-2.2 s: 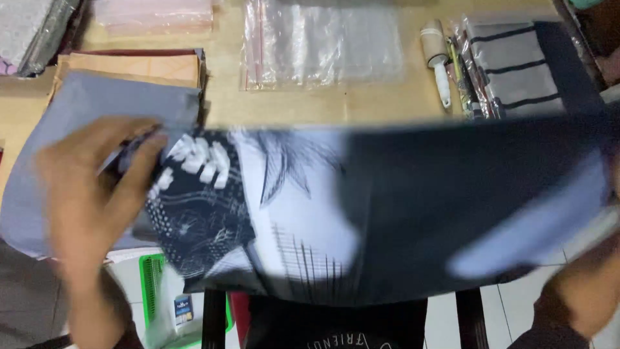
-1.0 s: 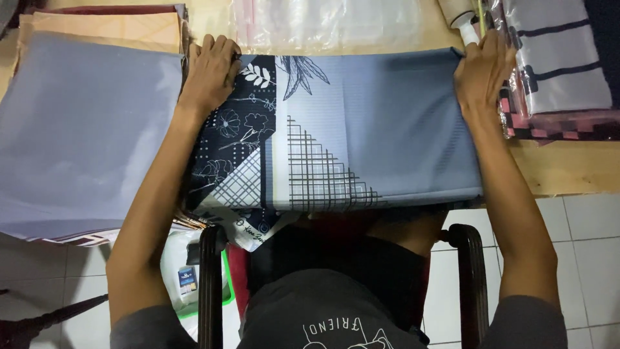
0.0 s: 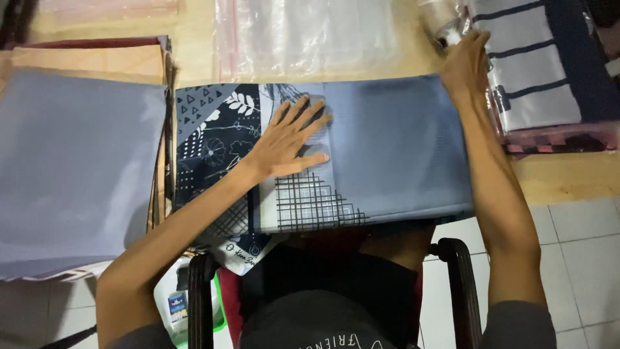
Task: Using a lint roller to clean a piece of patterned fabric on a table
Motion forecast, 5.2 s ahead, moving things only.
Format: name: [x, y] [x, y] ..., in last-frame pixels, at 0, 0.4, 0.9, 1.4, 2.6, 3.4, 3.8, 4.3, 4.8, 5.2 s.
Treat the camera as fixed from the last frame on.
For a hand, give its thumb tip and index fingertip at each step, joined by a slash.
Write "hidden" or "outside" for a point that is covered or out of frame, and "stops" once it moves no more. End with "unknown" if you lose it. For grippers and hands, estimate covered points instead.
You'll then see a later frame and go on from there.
lint roller with white handle: [446, 27] [412, 57] [429, 80] [365, 138] [378, 187] [353, 151] [194, 149] [183, 55] [234, 116] [410, 80]
left hand: [329, 157]/[333, 114] [330, 135]/[330, 91] [329, 114]/[326, 70] [344, 135]/[344, 91] [320, 172]/[306, 122] [258, 205]/[252, 162] [198, 222]/[186, 183] [172, 213]/[165, 173] [209, 99]/[193, 67] [238, 105]/[218, 72]
right hand: [455, 49]/[468, 36] [413, 99]/[410, 88] [428, 112]/[419, 114] [381, 170]/[371, 166] [395, 220]/[385, 218] [374, 181]/[386, 156] [218, 138]/[211, 130] [201, 84]/[193, 71] [248, 147]/[241, 146] [399, 108]/[390, 109]

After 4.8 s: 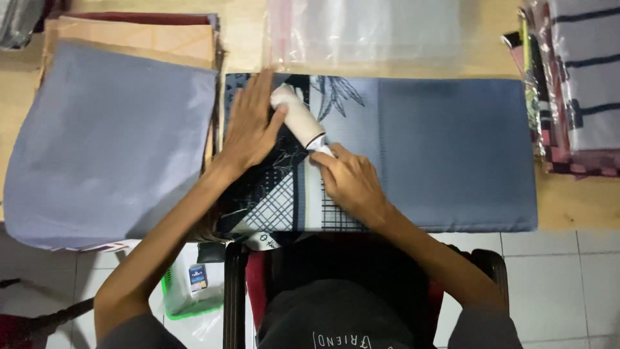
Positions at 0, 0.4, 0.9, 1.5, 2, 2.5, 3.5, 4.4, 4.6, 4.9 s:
lint roller with white handle: [303, 124] [504, 97] [467, 119] [428, 204] [577, 203] [553, 217] [247, 176] [314, 221] [416, 210] [470, 216]
left hand: [288, 110]/[272, 71] [314, 115]/[293, 76] [332, 121]/[308, 78] [383, 197]/[372, 147] [389, 199]/[376, 149] [376, 209]/[364, 158] [252, 93]/[257, 89] [287, 197]/[285, 166] [304, 197]/[295, 162] [328, 196]/[317, 155]
right hand: [323, 163]/[314, 160] [488, 130]/[477, 130] [466, 156]/[457, 153] [441, 244]/[434, 242] [555, 238]/[538, 235] [540, 256]/[524, 251] [286, 186]/[279, 174] [323, 257]/[315, 251] [418, 246]/[403, 244] [455, 258]/[445, 249]

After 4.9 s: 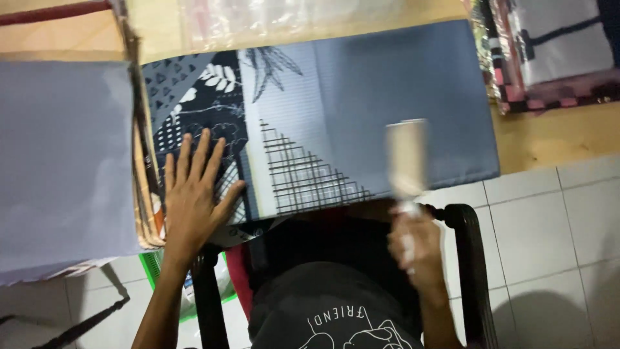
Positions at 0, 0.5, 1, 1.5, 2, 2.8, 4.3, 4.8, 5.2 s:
lint roller with white handle: [408, 174] [507, 156] [449, 160] [484, 143] [434, 81] outside outside [442, 17] [363, 55]
left hand: [242, 181]/[223, 138] [262, 172]/[240, 127] [270, 163]/[249, 120] [289, 157]/[264, 108] [332, 99]/[321, 41] [321, 85]/[315, 28] [318, 91]/[311, 34] [317, 93]/[310, 38] [322, 94]/[317, 36]
right hand: [397, 222]/[388, 215] [496, 188]/[480, 187] [456, 198]/[441, 195] [487, 188]/[495, 184] [437, 124]/[450, 109] [476, 38]/[488, 24] [468, 43]/[481, 29] [436, 66]/[444, 47] [386, 96]/[386, 79]

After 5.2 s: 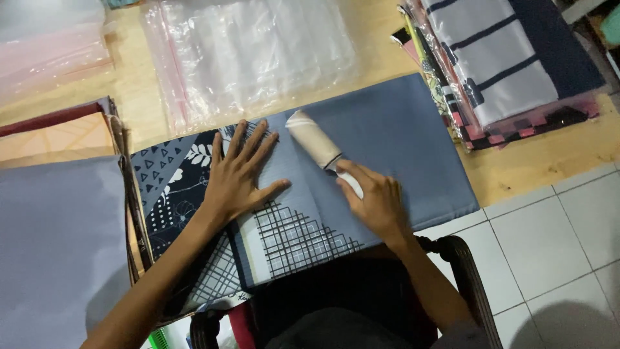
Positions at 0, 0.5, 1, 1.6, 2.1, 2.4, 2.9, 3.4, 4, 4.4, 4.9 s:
lint roller with white handle: [320, 147] [387, 137] [442, 144] [455, 173] [384, 210] [462, 195] [460, 202] [389, 226] [358, 240] [474, 214] [264, 240]
left hand: [289, 185]/[278, 135] [296, 183]/[285, 134] [299, 185]/[287, 135] [298, 186]/[287, 132] [318, 245]/[317, 164] [318, 246]/[318, 165] [320, 250]/[320, 168] [322, 250]/[322, 168] [320, 255]/[320, 174] [304, 251]/[298, 180] [252, 346]/[250, 309]
right hand: [346, 179]/[342, 165] [392, 182]/[395, 171] [434, 184]/[440, 174] [447, 213]/[453, 206] [403, 252]/[391, 249] [453, 239]/[440, 236] [459, 242]/[446, 238] [405, 267]/[394, 265] [379, 280]/[369, 278] [462, 253]/[450, 247] [306, 257]/[298, 238]

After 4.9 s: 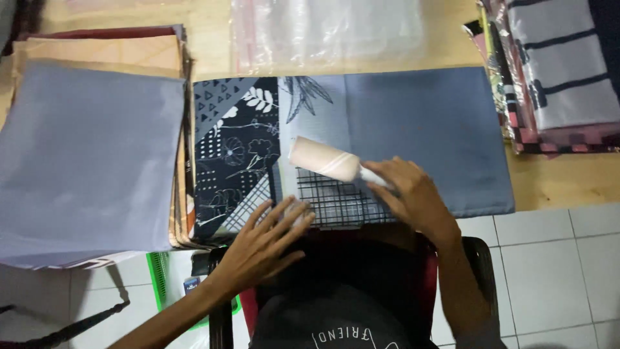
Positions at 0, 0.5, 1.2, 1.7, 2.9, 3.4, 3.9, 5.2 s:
lint roller with white handle: [334, 163] [303, 113] [181, 103] [175, 126] [346, 190] [363, 194] [374, 205] [550, 169]
left hand: [305, 254]/[315, 216] [256, 254]/[262, 233] [245, 252]/[244, 254] [182, 240]/[174, 204] [233, 197]/[213, 162] [262, 192]/[243, 155] [288, 189]/[268, 152] [311, 174]/[286, 133]
right hand: [371, 186]/[367, 167] [337, 132]/[332, 113] [223, 119]/[212, 108] [215, 127]/[204, 117] [337, 234]/[330, 238] [367, 241]/[361, 244] [391, 250]/[384, 255] [524, 211]/[517, 205]

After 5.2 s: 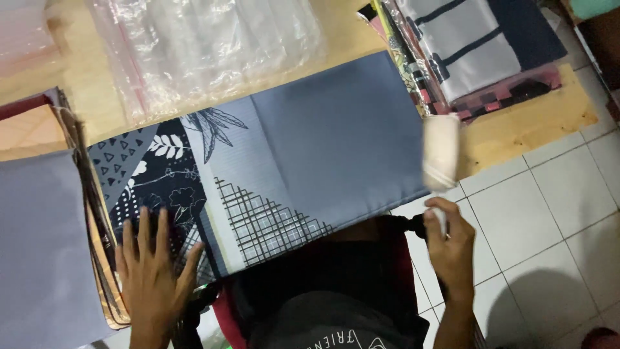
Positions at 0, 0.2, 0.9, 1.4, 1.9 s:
lint roller with white handle: [441, 165] [363, 158] [386, 97] [364, 55] [271, 109]
left hand: [200, 243]/[162, 206] [232, 212]/[201, 161] [247, 144]/[238, 100] [247, 142]/[233, 96] [245, 147]/[232, 98]
right hand: [428, 212]/[422, 206] [377, 207]/[365, 205] [380, 141]/[368, 138] [370, 97]/[359, 96] [299, 148]/[287, 148]

